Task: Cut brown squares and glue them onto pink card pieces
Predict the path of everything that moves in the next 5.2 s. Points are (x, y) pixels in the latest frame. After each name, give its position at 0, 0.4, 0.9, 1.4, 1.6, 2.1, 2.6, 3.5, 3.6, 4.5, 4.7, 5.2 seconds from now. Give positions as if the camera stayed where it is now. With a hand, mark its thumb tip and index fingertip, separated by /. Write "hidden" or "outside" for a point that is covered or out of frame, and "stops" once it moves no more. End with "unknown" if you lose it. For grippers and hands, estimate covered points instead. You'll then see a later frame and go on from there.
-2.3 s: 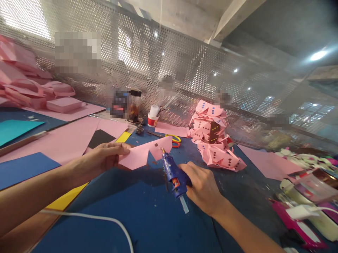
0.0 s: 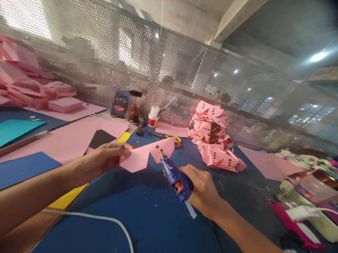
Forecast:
pink notched card piece: (147, 153) (148, 154) (147, 151) (147, 152) (147, 152) (152, 163) (160, 169) (148, 163) stops
blue hot glue gun: (176, 179) (176, 179) (177, 178) (176, 178) (176, 178) (190, 162) (192, 158) (183, 182) (182, 183) stops
left hand: (133, 154)/(130, 153) (133, 153)/(131, 153) (132, 152)/(130, 153) (132, 153)/(130, 153) (132, 153)/(130, 153) (138, 160)/(137, 160) (156, 165)/(156, 162) (151, 158)/(148, 160) (150, 158)/(148, 162) (151, 159)/(146, 166) (152, 159)/(146, 166) (150, 157)/(146, 163)
right hand: (181, 182)/(176, 175) (182, 181)/(176, 175) (180, 180)/(178, 175) (183, 180)/(177, 175) (181, 180)/(177, 175) (182, 169)/(184, 167) (182, 167)/(183, 167) (180, 191)/(185, 190) (180, 192)/(182, 190) stops

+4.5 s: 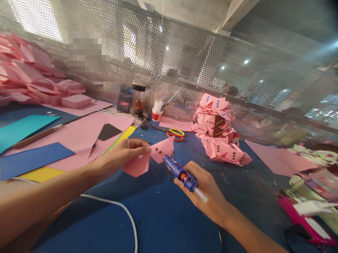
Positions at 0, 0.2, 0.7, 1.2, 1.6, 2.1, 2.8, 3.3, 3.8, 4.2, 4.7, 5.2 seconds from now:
pink notched card piece: (150, 154) (150, 154) (149, 152) (149, 152) (149, 152) (149, 153) (149, 152) (149, 152) (141, 144) (131, 140) stops
blue hot glue gun: (181, 174) (180, 174) (181, 174) (181, 175) (181, 175) (181, 176) (181, 175) (188, 168) (190, 163) (173, 161) (167, 163) (168, 162)
left hand: (153, 149)/(148, 155) (153, 149)/(148, 156) (151, 147)/(148, 153) (152, 148)/(150, 152) (152, 148)/(150, 153) (152, 149)/(150, 153) (151, 148)/(146, 154) (150, 149)/(148, 153) (143, 139)/(142, 144) (133, 134)/(132, 138) stops
right hand: (179, 182)/(180, 179) (179, 182)/(179, 179) (180, 183)/(180, 179) (181, 180)/(183, 180) (180, 180)/(186, 183) (185, 183)/(187, 186) (188, 182)/(189, 186) (181, 175)/(189, 182) (182, 173)/(183, 178) (168, 170)/(173, 178) (165, 172)/(169, 176) (164, 171)/(170, 175)

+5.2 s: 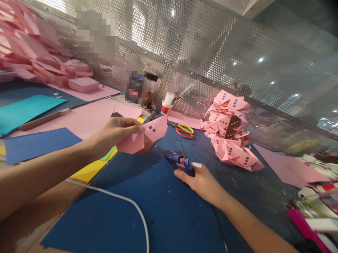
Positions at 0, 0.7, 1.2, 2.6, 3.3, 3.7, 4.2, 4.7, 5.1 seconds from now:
pink notched card piece: (144, 134) (144, 135) (144, 135) (148, 151) (148, 154) (148, 153) stops
blue hot glue gun: (180, 161) (179, 162) (180, 162) (187, 187) (184, 188) (185, 187) (187, 184) (187, 185) (183, 186)
left hand: (146, 129)/(145, 132) (147, 129)/(145, 133) (146, 129)/(145, 133) (156, 145)/(150, 151) (155, 149)/(151, 153) (155, 147)/(151, 152) stops
right hand: (177, 170)/(181, 175) (177, 170)/(182, 175) (177, 170)/(182, 175) (193, 186)/(189, 182) (191, 185)/(189, 183) (191, 188)/(189, 182) (192, 184)/(189, 180) (190, 185)/(188, 181) (188, 187)/(185, 183)

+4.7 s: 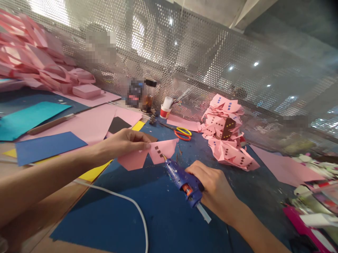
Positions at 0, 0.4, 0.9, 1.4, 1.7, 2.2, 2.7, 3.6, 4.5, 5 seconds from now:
pink notched card piece: (147, 152) (148, 152) (147, 151) (151, 156) (159, 167) (178, 161) (183, 159) (178, 151) (178, 154) (179, 155)
blue hot glue gun: (184, 183) (181, 185) (182, 184) (198, 164) (196, 161) (213, 149) (216, 148) (184, 171) (182, 172) (181, 173)
left hand: (155, 146)/(150, 152) (155, 146)/(150, 151) (155, 147)/(150, 152) (157, 149)/(153, 154) (165, 161)/(163, 165) (171, 153)/(170, 150) (168, 151)/(165, 151) (164, 147)/(161, 147) (164, 149)/(161, 150) (166, 150)/(162, 152)
right hand: (188, 183)/(186, 179) (186, 185)/(183, 181) (186, 185)/(184, 180) (191, 169)/(191, 166) (191, 167)/(190, 159) (202, 158)/(201, 158) (205, 155)/(204, 155) (182, 179)/(190, 181) (183, 181)/(187, 181) (183, 181)/(187, 182)

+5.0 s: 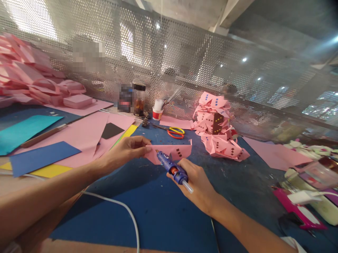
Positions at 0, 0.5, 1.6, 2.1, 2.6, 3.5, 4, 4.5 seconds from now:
pink notched card piece: (168, 152) (168, 152) (166, 150) (159, 136) (146, 122) (148, 124) (152, 128) (160, 140)
blue hot glue gun: (172, 168) (172, 168) (175, 164) (183, 156) (180, 151) (176, 154) (183, 154) (181, 169)
left hand: (155, 148)/(152, 150) (155, 149)/(152, 151) (154, 146)/(152, 148) (145, 138)/(143, 140) (134, 127)/(132, 130) (135, 130)/(133, 132) (139, 131)/(136, 135) (146, 139)/(146, 143)
right hand: (174, 175)/(177, 175) (175, 176)/(180, 177) (172, 171)/(181, 176) (176, 165)/(177, 172) (175, 159)/(178, 167) (172, 161)/(174, 165) (177, 161)/(181, 169) (178, 173)/(182, 175)

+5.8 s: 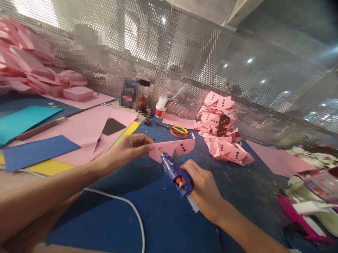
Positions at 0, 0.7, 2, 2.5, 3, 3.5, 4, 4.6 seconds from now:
blue hot glue gun: (177, 176) (177, 174) (178, 174) (177, 175) (177, 175) (177, 175) (178, 175) (183, 165)
right hand: (182, 177)/(178, 177) (180, 175)/(180, 176) (184, 178)/(184, 180) (185, 178)/(186, 182) (185, 178)/(187, 183) (184, 177)/(187, 182) (185, 178)/(188, 182) (177, 173)/(181, 178)

